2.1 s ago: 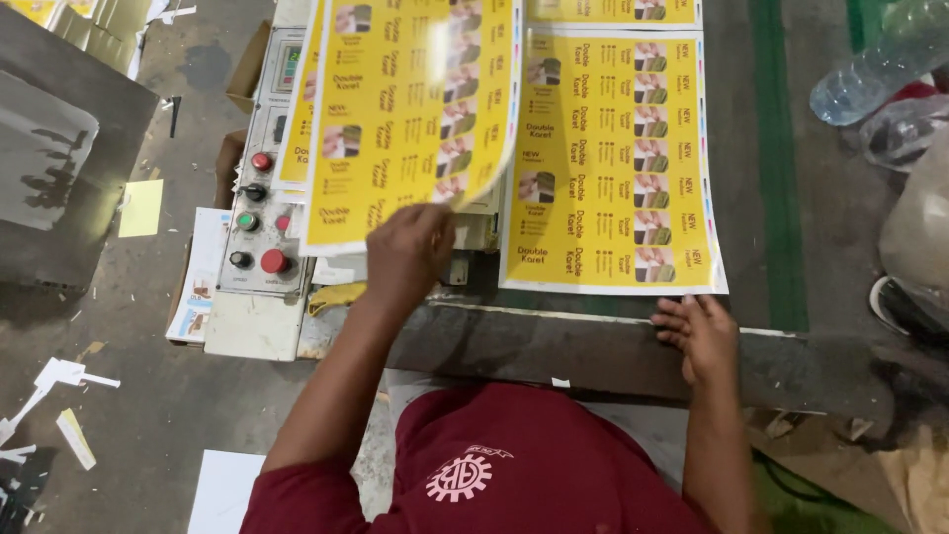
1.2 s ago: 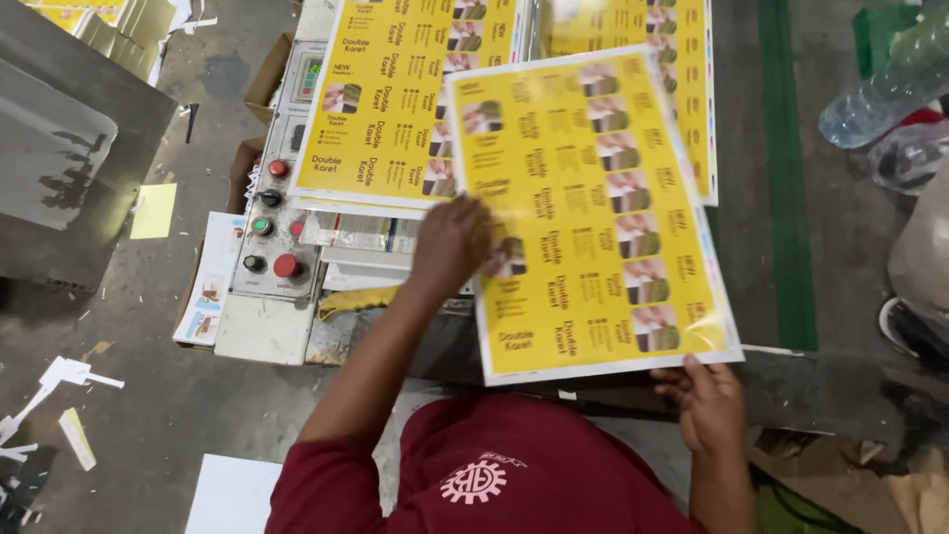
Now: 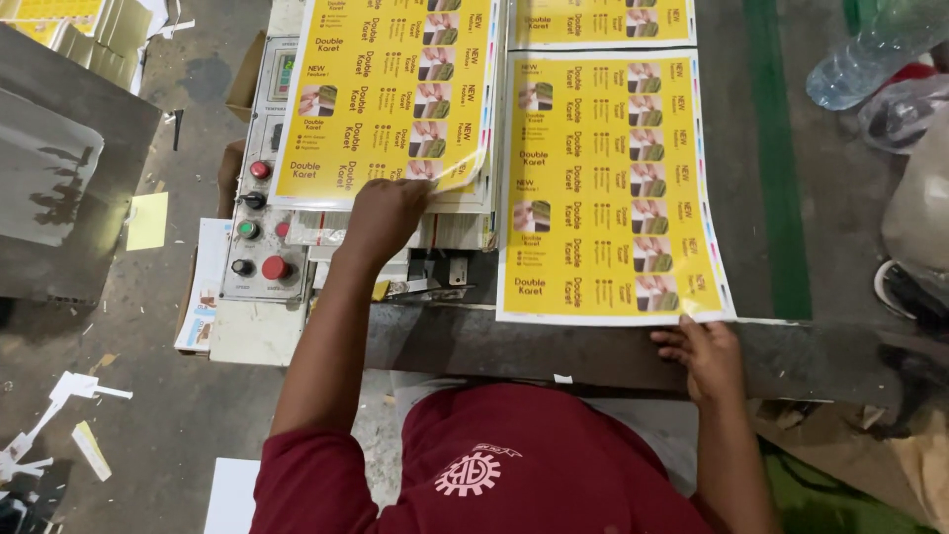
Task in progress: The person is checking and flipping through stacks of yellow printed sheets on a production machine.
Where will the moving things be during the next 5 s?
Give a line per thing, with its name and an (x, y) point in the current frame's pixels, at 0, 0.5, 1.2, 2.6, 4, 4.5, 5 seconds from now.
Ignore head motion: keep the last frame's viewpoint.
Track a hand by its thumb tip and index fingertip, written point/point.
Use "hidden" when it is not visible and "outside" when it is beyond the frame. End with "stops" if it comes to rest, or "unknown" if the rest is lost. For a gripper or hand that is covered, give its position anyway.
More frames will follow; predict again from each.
yellow printed sheet: (611, 185) (612, 20) (612, 20) (612, 20) hidden hidden hidden
yellow printed sheet: (389, 89) (447, 133) (585, 203) (610, 160) (602, 30) stops
yellow printed sheet: hidden (309, 94) (309, 94) (397, 98) (632, 220) (614, 214) (609, 39)
left hand: (426, 197)/(425, 198) (529, 271)/(518, 268) (452, 205)/(448, 183) (412, 185)/(405, 189) (416, 203)/(380, 177) (410, 239)/(416, 224) (432, 238)/(436, 227)
right hand: (687, 321)/(686, 314) (615, 323)/(612, 302) (692, 340)/(687, 335) (688, 299)/(692, 287) (725, 359)/(721, 350) (701, 360)/(698, 357) (689, 297)/(691, 288)

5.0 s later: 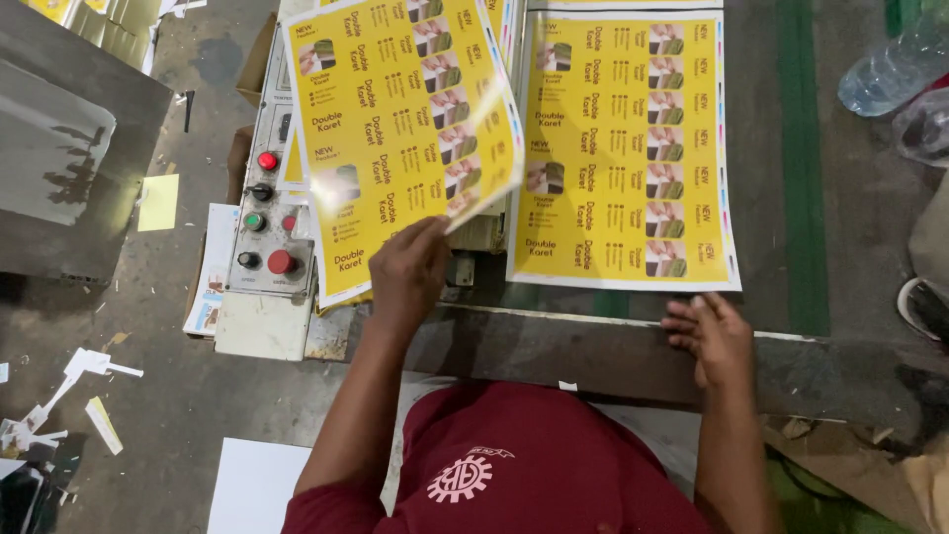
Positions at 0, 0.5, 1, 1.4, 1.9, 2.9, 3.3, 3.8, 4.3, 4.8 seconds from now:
yellow printed sheet: (400, 136) (532, 168) (631, 217) (658, 239) (633, 205) (631, 30) stops
yellow printed sheet: hidden (377, 96) (377, 96) (411, 90) (436, 122) (527, 197) (626, 215) (652, 238) (629, 199) (620, 143)
yellow printed sheet: hidden hidden hidden hidden (324, 120) (324, 120) (324, 120) (408, 101) (405, 98) (393, 100)
left hand: (441, 234)/(446, 223) (580, 327)/(579, 302) (473, 233)/(431, 179) (426, 188)/(425, 199) (462, 213)/(456, 218) (579, 302)/(576, 290) (465, 206)/(463, 169) (443, 173)/(445, 179) (457, 211)/(454, 186) (438, 197)/(445, 191)
right hand: (702, 301)/(706, 292) (609, 305)/(606, 300) (714, 357)/(710, 351) (727, 377)/(722, 375) (692, 339)/(694, 336) (650, 321)/(642, 315) (732, 360)/(727, 357) (736, 383)/(731, 376) (697, 341)/(696, 334) (704, 315)/(713, 296)

